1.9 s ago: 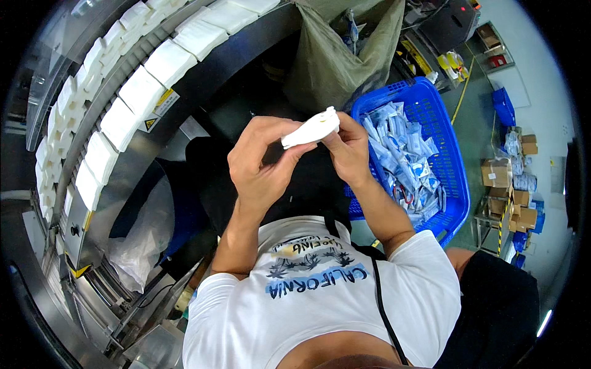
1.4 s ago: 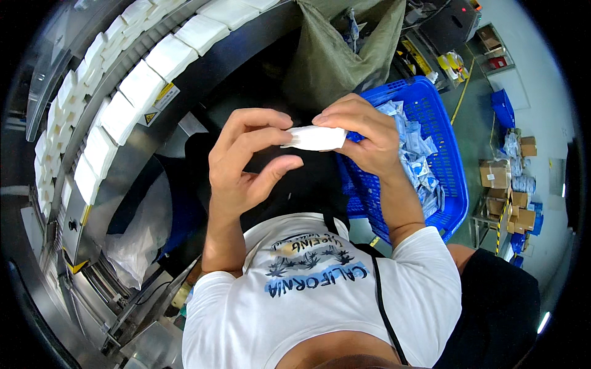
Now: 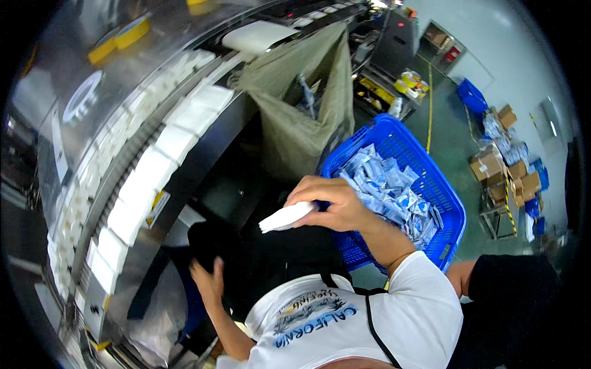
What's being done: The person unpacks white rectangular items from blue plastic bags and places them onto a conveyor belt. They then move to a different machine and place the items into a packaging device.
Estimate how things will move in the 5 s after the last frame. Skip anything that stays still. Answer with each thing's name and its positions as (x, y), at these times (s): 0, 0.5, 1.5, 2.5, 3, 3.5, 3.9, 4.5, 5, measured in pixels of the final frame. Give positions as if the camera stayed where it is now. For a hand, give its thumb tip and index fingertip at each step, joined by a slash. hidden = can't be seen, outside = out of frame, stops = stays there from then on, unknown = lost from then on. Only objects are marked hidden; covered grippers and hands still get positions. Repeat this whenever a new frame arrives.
white folded wipe stack: (286, 217) (267, 207) (253, 212) (191, 173) hidden hidden hidden hidden hidden
white folded wipe stack: hidden hidden hidden hidden hidden (106, 220) (126, 187) (102, 193) (90, 214)
left hand: (218, 263)/(201, 259) (224, 253)/(235, 245) (268, 230)/(216, 205) (211, 249)/(193, 243) (221, 255)/(203, 263) (218, 252)/(201, 257) stops
right hand: (297, 226)/(292, 204) (277, 210)/(271, 191) (268, 214)/(267, 197) (193, 164)/(192, 157) (147, 130)/(164, 128) (125, 172)/(143, 160) (132, 174)/(142, 162) (93, 176)/(102, 170) (84, 204)/(95, 199)

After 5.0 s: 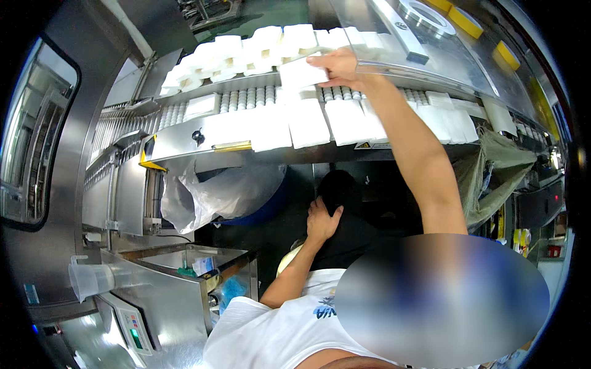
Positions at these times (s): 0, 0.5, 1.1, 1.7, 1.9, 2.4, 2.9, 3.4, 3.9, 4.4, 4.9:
white folded wipe stack: (303, 73) (348, 91) hidden hidden hidden hidden hidden hidden hidden hidden hidden
white folded wipe stack: (202, 105) (202, 105) (345, 92) (424, 99) (432, 134) (405, 200) (398, 199) (404, 199) (411, 203) (413, 206) (407, 206)
left hand: (341, 207)/(319, 196) (343, 208)/(321, 197) (339, 207)/(317, 195) (368, 203)/(359, 185) (404, 200)/(402, 162) (395, 161)/(438, 185) (368, 164)/(426, 178) (372, 167)/(427, 177) (380, 166)/(435, 182) (393, 176)/(433, 188) (414, 198)/(421, 187)
right hand: (308, 60)/(312, 68) (348, 75)/(352, 78) (346, 94)/(363, 92) (425, 89)/(417, 88) (439, 124)/(432, 117) (424, 197)/(427, 162) (431, 195)/(434, 180) (436, 198)/(441, 192) (442, 193)/(447, 187) (439, 192)/(444, 185) (425, 207)/(426, 183)

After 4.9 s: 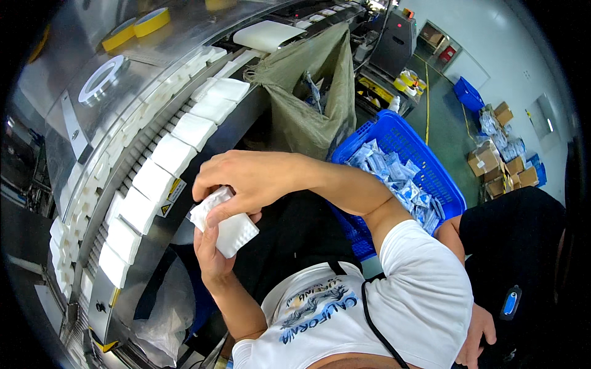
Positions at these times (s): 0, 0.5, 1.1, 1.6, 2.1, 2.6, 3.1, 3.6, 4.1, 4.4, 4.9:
white folded wipe stack: (224, 222) (235, 215) (168, 166) (159, 138) hidden hidden hidden hidden hidden hidden hidden
pale blue plastic wrapper strip: hidden hidden hidden hidden hidden hidden (390, 168) (412, 167) (367, 187) (331, 194) (286, 211)
left hand: (208, 221)/(223, 193) (231, 229)/(243, 208) (192, 241)/(196, 217) (232, 252)/(216, 250) (238, 246)/(210, 243) (233, 248)/(203, 246) (229, 247)/(199, 245) (227, 240)/(204, 235) (363, 189)/(365, 159) (319, 195)/(319, 185) (248, 227)/(238, 222)
right hand: (216, 221)/(206, 198) (228, 207)/(220, 191) (161, 154)/(164, 152) (163, 118)/(167, 112) (294, 131)/(291, 117) (371, 138)/(372, 132) (384, 203)/(390, 187) (407, 188)/(409, 182) (370, 188)/(362, 171) (344, 204)/(324, 191) (344, 204)/(332, 195)

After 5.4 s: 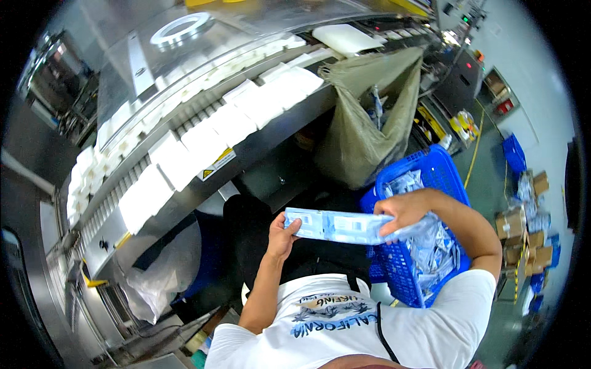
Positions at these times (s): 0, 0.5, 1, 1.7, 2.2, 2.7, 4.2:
pale blue plastic wrapper strip: (346, 227) (365, 221) (381, 217) (405, 205) (418, 226) hidden hidden
white folded wipe stack: hidden hidden hidden (349, 198) (379, 190) (385, 201) (347, 204)
left hand: (299, 219)/(299, 214) (313, 215)/(324, 212) (326, 206)/(342, 209) (359, 194)/(358, 186) (376, 184)/(373, 176) (382, 198)/(379, 183) (338, 215)/(336, 206)
right hand: (382, 234)/(381, 226) (378, 214)/(388, 219) (394, 206)/(397, 207) (443, 202)/(441, 200) (434, 238)/(432, 231) (420, 207)/(423, 194) (356, 200)/(354, 191)

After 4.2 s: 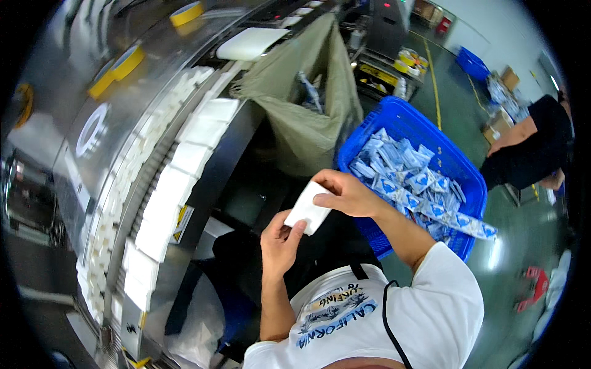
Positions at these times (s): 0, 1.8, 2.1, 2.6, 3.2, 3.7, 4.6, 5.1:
long whale-print wrapper strip: (436, 211) (436, 211) (433, 218) (499, 150) (264, 195) (358, 226) (368, 192) (350, 197)
left hand: (305, 222)/(301, 213) (270, 242)/(270, 239) (299, 226)/(297, 223) (429, 193)/(431, 164) (367, 193)/(359, 173) (266, 235)/(271, 221) (297, 210)/(316, 207) (304, 207)/(317, 203)
right hand: (315, 200)/(311, 191) (417, 186)/(416, 171) (430, 228)/(434, 212) (436, 175)/(435, 171) (381, 203)/(377, 186) (449, 187)/(454, 176) (379, 161)/(425, 141) (387, 142)/(390, 132)

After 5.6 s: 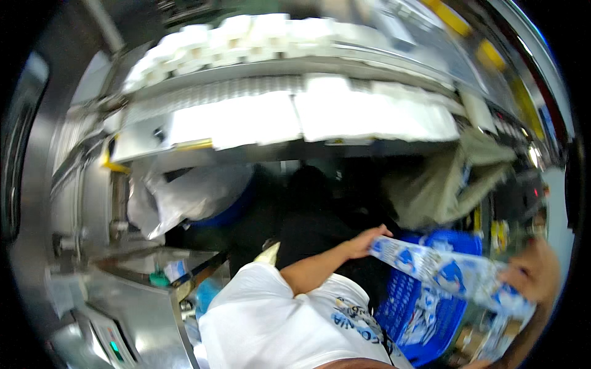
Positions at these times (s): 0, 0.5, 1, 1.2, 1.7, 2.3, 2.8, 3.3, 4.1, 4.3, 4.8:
long whale-print wrapper strip: (450, 274) (445, 280) (450, 288) (453, 289) (431, 282) (413, 274) (433, 282) stops
white folded wipe stack: hidden hidden hidden hidden (387, 234) (428, 245) (409, 237) (387, 212) (395, 235) (398, 227) (392, 225)
left hand: (384, 225)/(393, 237) (379, 232)/(384, 233) (375, 223)/(386, 236) (376, 225)/(384, 234) (395, 238)/(400, 225) (431, 237)/(432, 227) (412, 236)/(414, 217) (383, 219)/(386, 192) (391, 240)/(397, 225) (392, 231)/(398, 217) (382, 230)/(382, 216)
right hand: (498, 279)/(506, 276) (495, 282)/(492, 275) (500, 285)/(498, 282) (509, 286)/(509, 282) (472, 315)/(469, 317) (411, 311)/(411, 312) (411, 247)/(417, 229) (390, 224)/(403, 203) (398, 243)/(405, 228) (399, 238)/(406, 223) (406, 227)/(406, 214)

